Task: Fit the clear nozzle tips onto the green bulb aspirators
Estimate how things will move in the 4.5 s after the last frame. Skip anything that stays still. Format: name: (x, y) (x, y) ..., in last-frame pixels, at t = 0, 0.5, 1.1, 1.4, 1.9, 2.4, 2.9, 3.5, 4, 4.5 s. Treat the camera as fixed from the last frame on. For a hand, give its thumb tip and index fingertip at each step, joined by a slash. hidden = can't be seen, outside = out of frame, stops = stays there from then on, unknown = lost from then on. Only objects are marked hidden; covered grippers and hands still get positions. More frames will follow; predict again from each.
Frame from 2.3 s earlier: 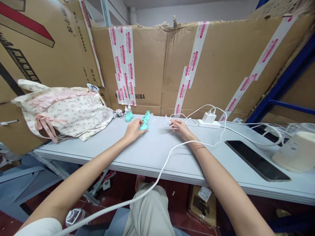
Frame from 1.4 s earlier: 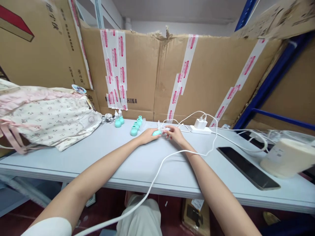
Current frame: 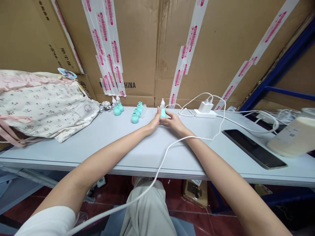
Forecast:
green aspirator bulb: (163, 114) (168, 118) (166, 131) (165, 127) (164, 110) (110, 111) (111, 113) stops
clear nozzle with tip: (163, 104) (168, 104) (156, 122) (159, 117) (166, 102) (107, 101) (106, 105) stops
clear pointed nozzle tip: hidden hidden hidden hidden hidden hidden hidden hidden (163, 110) (154, 104)
left hand: (160, 106)/(168, 109) (152, 102)/(160, 103) (146, 97)/(158, 106) (148, 97)/(160, 107) (165, 110)/(163, 106) (111, 106)/(107, 104) (114, 114)/(109, 109) (112, 96)/(110, 90) (132, 99)/(136, 98) (143, 104)/(143, 98)
right hand: (161, 116)/(162, 109) (166, 120)/(165, 119) (166, 132)/(164, 132) (165, 128)/(162, 127) (162, 119)/(160, 108) (165, 116)/(163, 114) (166, 118)/(162, 117) (168, 116)/(165, 115) (165, 113)/(164, 108) (157, 104)/(156, 104)

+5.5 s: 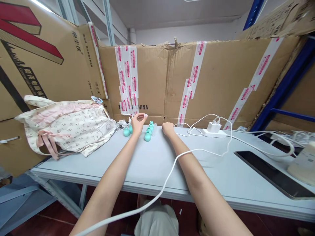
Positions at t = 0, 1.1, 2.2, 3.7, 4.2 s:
clear pointed nozzle tip: (145, 116) (166, 135) hidden (176, 134) hidden
left hand: (147, 116)/(145, 115) (168, 136)/(168, 134) (170, 132)/(172, 131) (164, 131)/(167, 130) (167, 136)/(169, 137)
right hand: (165, 128)/(163, 129) (167, 135)/(168, 134) (172, 133)/(168, 132) (176, 138)/(174, 133) (179, 137)/(181, 133)

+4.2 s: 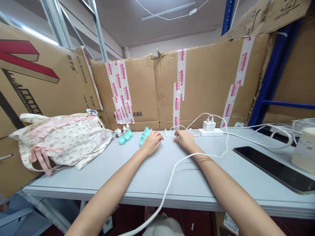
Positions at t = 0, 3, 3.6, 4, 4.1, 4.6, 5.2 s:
green aspirator bulb: (142, 142) (142, 142) (142, 141) (151, 125) (160, 127) (162, 138) (157, 141)
left hand: (160, 139)/(163, 140) (136, 137)/(141, 138) (144, 142)/(140, 139) (156, 127)/(153, 122) (162, 128)/(160, 124) (165, 139)/(163, 134) (159, 136)/(156, 126)
right hand: (175, 139)/(176, 135) (175, 131)/(174, 132) (174, 132)/(173, 133) (175, 130)/(175, 132) (176, 129)/(176, 130) (181, 129)/(179, 131) (177, 139)/(176, 140)

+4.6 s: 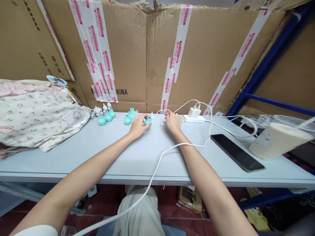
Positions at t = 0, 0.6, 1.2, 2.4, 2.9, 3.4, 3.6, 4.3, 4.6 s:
clear nozzle base cup: hidden hidden (136, 114) (141, 113) (129, 108) (127, 105) (127, 105) (144, 115) (148, 119)
left hand: (150, 123)/(149, 118) (144, 119)/(142, 109) (132, 121)/(134, 118) (142, 110)/(144, 106) (128, 103)/(125, 101) (127, 100)/(124, 99) (127, 101)/(125, 99) (145, 109)/(139, 99) (149, 115)/(144, 106)
right hand: (168, 114)/(166, 116) (162, 123)/(161, 124) (163, 123)/(160, 123) (157, 117)/(157, 114) (155, 114)/(154, 114) (142, 116)/(141, 115) (141, 117)/(140, 116) (151, 104)/(151, 103) (150, 116)/(151, 115)

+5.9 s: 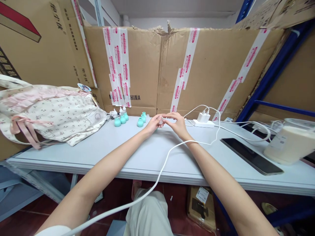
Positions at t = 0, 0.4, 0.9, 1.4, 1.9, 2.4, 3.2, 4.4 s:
clear pointed nozzle tip: hidden hidden hidden hidden hidden (168, 117) (165, 121) (171, 125)
clear nozzle base cup: (161, 121) (161, 120) (160, 121) (157, 119) (160, 118) (160, 118) (161, 121) (167, 125)
left hand: (164, 115)/(166, 116) (164, 115)/(162, 117) (161, 115)/(163, 114) (159, 114)/(158, 114) (161, 113)/(156, 114) (163, 120)/(161, 117) (163, 123)/(161, 121) (165, 126)/(161, 116)
right hand: (163, 119)/(162, 117) (164, 119)/(163, 120) (165, 119)/(163, 120) (175, 122)/(175, 118) (172, 125)/(171, 124) (167, 116)/(167, 115) (165, 121)/(166, 119) (171, 120)/(169, 120)

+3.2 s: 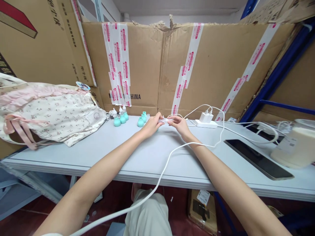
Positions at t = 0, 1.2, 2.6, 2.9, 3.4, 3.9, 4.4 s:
clear pointed nozzle tip: (166, 121) (172, 125) (170, 126) (169, 128) (169, 127) (169, 126) (168, 123)
clear nozzle base cup: (162, 121) (168, 126) (167, 127) (166, 129) (166, 128) (166, 127) (165, 124)
left hand: (163, 123)/(162, 121) (166, 126)/(162, 116) (165, 131)/(163, 131) (165, 133)/(162, 131) (165, 136)/(169, 118) (169, 132)/(166, 117) (166, 129)/(163, 124)
right hand: (166, 121)/(167, 119) (172, 120)/(170, 120) (166, 128)/(165, 127) (164, 131)/(164, 130) (164, 131)/(163, 130) (164, 128)/(163, 126) (162, 126)/(163, 120)

